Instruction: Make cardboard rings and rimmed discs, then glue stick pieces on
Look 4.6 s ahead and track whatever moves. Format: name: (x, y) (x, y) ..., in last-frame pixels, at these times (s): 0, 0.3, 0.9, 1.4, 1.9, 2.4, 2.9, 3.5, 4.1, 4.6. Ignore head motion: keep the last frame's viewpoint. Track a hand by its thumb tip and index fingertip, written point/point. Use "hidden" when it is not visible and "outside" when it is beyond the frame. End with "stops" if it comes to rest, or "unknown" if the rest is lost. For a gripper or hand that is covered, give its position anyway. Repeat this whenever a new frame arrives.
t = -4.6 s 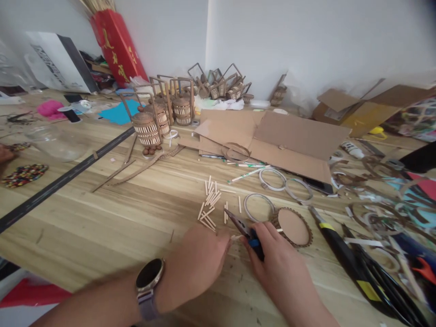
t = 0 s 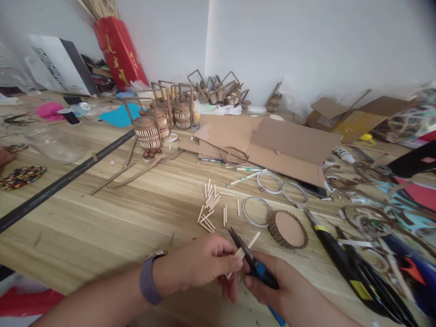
blue-handled pliers: (255, 265) (253, 260) (252, 258) (275, 227) (250, 236) (254, 234) (248, 256) (252, 250) (309, 216) (328, 206)
long thin wooden stick: (246, 249) (245, 245) (246, 243) (243, 230) (236, 240) (236, 237) (233, 242) hidden hidden hidden
left hand: (254, 259)/(243, 278) (250, 251)/(239, 270) (246, 248)/(237, 269) (234, 235)/(234, 250) unknown
right hand: (242, 279)/(242, 280) (242, 273)/(241, 273) (239, 266)/(241, 271) (260, 230)/(257, 216) (244, 238)/(248, 239) (247, 235)/(249, 242) (244, 262)/(235, 252) (240, 250)/(240, 240) (286, 216)/(289, 212) (313, 209)/(316, 204)

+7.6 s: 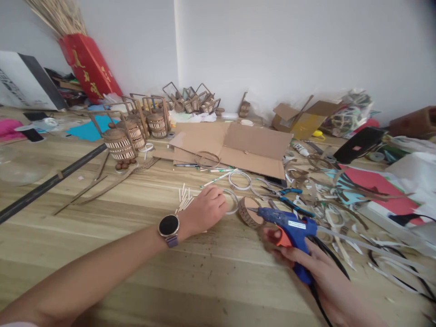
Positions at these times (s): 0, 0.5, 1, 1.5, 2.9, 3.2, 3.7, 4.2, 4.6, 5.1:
blue hot glue gun: (293, 227) (292, 222) (277, 219) (264, 204) (262, 206) (261, 206) (265, 206) (265, 219) (256, 237) (252, 243)
white ring: (225, 202) (162, 175) (162, 180) stops
rimmed cardboard disc: (251, 212) (251, 212) (242, 205) (217, 235) (215, 229) (217, 229) (217, 218) (206, 217) (200, 214) (197, 212)
left hand: (226, 209)/(220, 211) (173, 181)/(169, 185) (238, 212)/(238, 209) (211, 242)/(211, 245) (209, 216)/(211, 215) (221, 248)/(226, 220) (218, 235)/(224, 210) (210, 236)/(217, 208) (209, 232)/(213, 205) (210, 232)/(212, 207)
right hand: (279, 242)/(272, 232) (278, 237)/(273, 229) (267, 232)/(264, 225) (252, 219)/(250, 212) (248, 221)/(248, 214) (249, 219)/(249, 211) (255, 212)/(251, 209) (250, 223)/(248, 228) (241, 243)/(241, 246) (239, 253)/(238, 245)

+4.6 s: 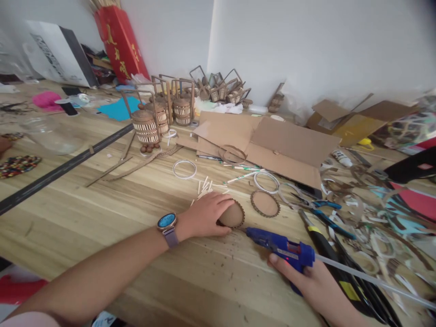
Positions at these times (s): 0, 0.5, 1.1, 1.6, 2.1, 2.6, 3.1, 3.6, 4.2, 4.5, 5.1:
blue hot glue gun: (284, 249) (276, 253) (273, 254) (273, 255) (273, 256) (272, 256) (288, 233) (284, 218) (282, 222) stops
rimmed cardboard disc: (230, 214) (225, 212) (226, 212) (226, 212) (226, 212) (226, 212) (228, 215) (232, 217) (232, 217) (232, 217) (241, 218)
left hand: (230, 232)/(236, 204) (230, 232)/(235, 206) (230, 232)/(235, 207) (230, 232)/(235, 207) (230, 232)/(235, 207) (230, 232)/(236, 207) (230, 234)/(238, 201) (214, 223)/(204, 221) (209, 219)/(203, 223) (236, 232)/(231, 233) (237, 242)/(241, 206)
right hand: (269, 253)/(266, 255) (264, 262)/(261, 252) (261, 259)/(259, 253) (260, 259)/(259, 257) (259, 259)/(261, 262) (260, 258)/(261, 259) (271, 235)/(268, 236) (279, 228)/(277, 227) (285, 225)/(292, 239) (253, 234)/(247, 225) (254, 232)/(249, 233)

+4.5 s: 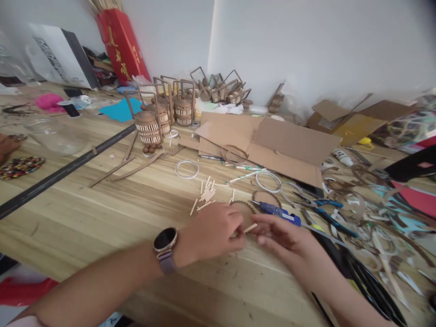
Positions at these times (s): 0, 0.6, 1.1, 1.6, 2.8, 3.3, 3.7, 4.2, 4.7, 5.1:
rimmed cardboard disc: (243, 214) (246, 216) (246, 216) (246, 216) (246, 225) (247, 249) (236, 243) (231, 249) (227, 242) (225, 232)
pile of short wooden sticks: (206, 194) (206, 194) (206, 194) (206, 194) (210, 200) (231, 188) stops
short wooden stick piece: (250, 228) (254, 231) (251, 233) (250, 232) (251, 243) hidden hidden hidden (240, 256) (238, 253)
left hand: (240, 231)/(235, 232) (241, 241)/(244, 205) (239, 233)/(244, 205) (239, 232)/(244, 209) (221, 229)/(216, 193) (244, 202)/(240, 183) (241, 219)/(240, 197) (238, 270)/(245, 227) (233, 264)/(238, 221) (232, 258)/(234, 215)
right hand: (258, 232)/(251, 224) (258, 230)/(253, 232) (254, 233)/(248, 235) (254, 232)/(248, 234) (253, 242)/(249, 247) (248, 269)/(244, 284) (237, 259)/(231, 265) (240, 259)/(229, 258) (248, 250)/(243, 257) (245, 244)/(240, 249)

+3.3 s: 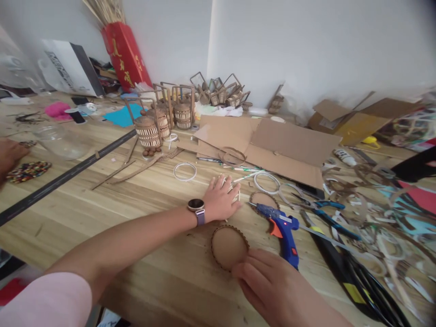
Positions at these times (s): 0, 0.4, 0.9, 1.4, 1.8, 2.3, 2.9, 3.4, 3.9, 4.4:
blue hot glue gun: (282, 222) (282, 222) (282, 222) (282, 222) (282, 222) (283, 222) (292, 225) (270, 244) (263, 251) (261, 252)
rimmed cardboard disc: (230, 247) (223, 239) (223, 245) (220, 239) (218, 230) (214, 221) (216, 222) (216, 218) stops
short wooden stick piece: hidden hidden hidden (232, 258) (232, 254) (230, 248) stops
left hand: (242, 204)/(238, 185) (236, 220)/(237, 199) (233, 272)/(241, 229) (228, 266)/(234, 223) (226, 260)/(230, 217) (215, 238)/(225, 213) (220, 245)/(225, 215) (218, 238)/(225, 206) stops
right hand: (240, 270)/(237, 286) (231, 261)/(226, 267) (233, 260)/(223, 260) (242, 251)/(237, 259) (240, 245)/(235, 251) (279, 236)/(291, 246) (276, 236)/(281, 251) (256, 249)/(256, 251) (250, 254)/(256, 265) (249, 254)/(256, 265)

